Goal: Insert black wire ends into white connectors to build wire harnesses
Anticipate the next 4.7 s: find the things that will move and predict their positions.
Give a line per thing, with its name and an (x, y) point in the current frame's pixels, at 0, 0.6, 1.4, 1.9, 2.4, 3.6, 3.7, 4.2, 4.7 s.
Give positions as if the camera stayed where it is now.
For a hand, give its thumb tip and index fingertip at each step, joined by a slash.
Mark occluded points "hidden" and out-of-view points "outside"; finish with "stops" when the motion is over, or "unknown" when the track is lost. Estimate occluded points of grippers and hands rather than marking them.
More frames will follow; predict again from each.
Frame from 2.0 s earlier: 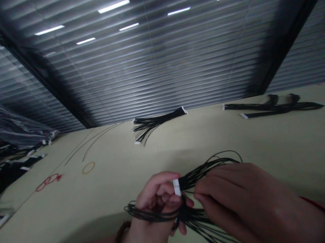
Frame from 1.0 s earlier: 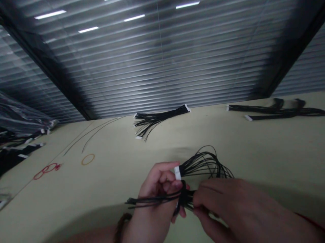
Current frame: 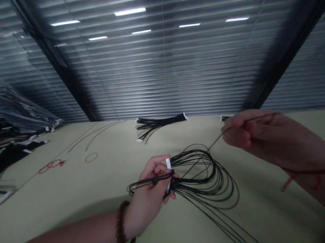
black wire harness with white connectors: (190, 179) (183, 175) (179, 180) (180, 185) (182, 169) (188, 172) (186, 176) (180, 181) (178, 183)
left hand: (173, 171)/(169, 162) (173, 171)/(173, 162) (172, 175)/(172, 163) (177, 177)/(178, 168) (168, 161)/(162, 154) (172, 166)/(167, 157) (173, 167)/(168, 159) (171, 170)/(171, 162) (173, 175)/(174, 166)
right hand: (250, 109)/(221, 126) (197, 172)/(194, 181) (193, 172)/(187, 179) (187, 171)/(189, 183) (206, 188)/(207, 196) unknown

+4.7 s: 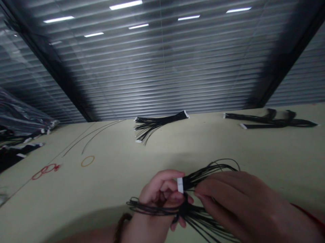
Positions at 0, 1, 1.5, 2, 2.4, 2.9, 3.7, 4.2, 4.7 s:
black wire harness with white connectors: (189, 202) (189, 187) (198, 186) (200, 195) (192, 202) (191, 205) (185, 183) (196, 183) (194, 192)
left hand: (181, 190)/(182, 178) (179, 178)/(175, 167) (181, 177)/(174, 166) (181, 182)/(176, 169) (182, 189)/(181, 175) (184, 193)/(184, 181) (176, 174)/(171, 165) (176, 174)/(170, 165) (177, 179)/(172, 168)
right hand: (208, 195)/(201, 203) (202, 204)/(196, 214) (264, 140)/(255, 154) unknown

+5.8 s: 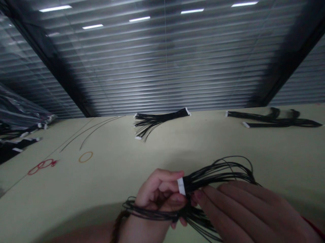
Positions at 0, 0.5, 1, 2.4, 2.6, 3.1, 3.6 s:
black wire harness with white connectors: (190, 201) (188, 190) (188, 177) (192, 196) (192, 198) (193, 200) (193, 204)
left hand: (181, 194)/(181, 177) (182, 181)/(178, 169) (174, 170)/(168, 159) (180, 185)/(180, 172) (179, 187)/(180, 172) (182, 193)/(182, 175) (186, 199)/(188, 181)

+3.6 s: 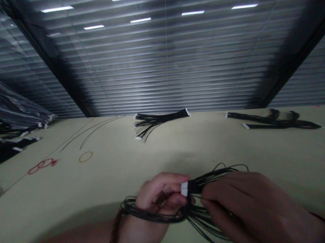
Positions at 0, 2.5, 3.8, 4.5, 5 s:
black wire harness with white connectors: (161, 118) (173, 108) hidden hidden hidden
left hand: (186, 199)/(188, 181) (188, 124)/(186, 116) unknown

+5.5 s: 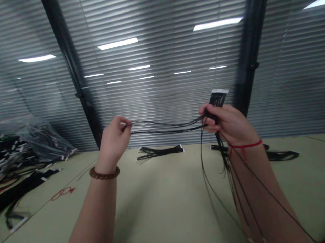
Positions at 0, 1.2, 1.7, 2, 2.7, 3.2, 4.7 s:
black wire harness with white connectors: (206, 123) (174, 142) (171, 143) (170, 143) (163, 150) (158, 151) (164, 150)
right hand: (203, 106)/(199, 113) (166, 133)/(166, 138) (162, 131)/(163, 137) (160, 134)/(162, 140) (154, 142)/(156, 143) (156, 134)/(159, 138) (155, 130)/(158, 134)

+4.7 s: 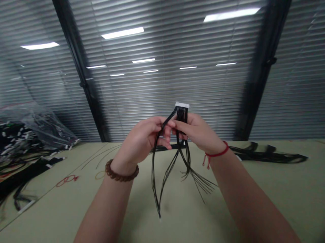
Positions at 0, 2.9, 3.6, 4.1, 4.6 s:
black wire harness with white connectors: (177, 143) (151, 129) (174, 141) (167, 143) (198, 125)
right hand: (168, 122)/(169, 127) (207, 109)/(204, 111) (172, 116)/(170, 115) (176, 113)/(177, 116) (210, 96)/(212, 101)

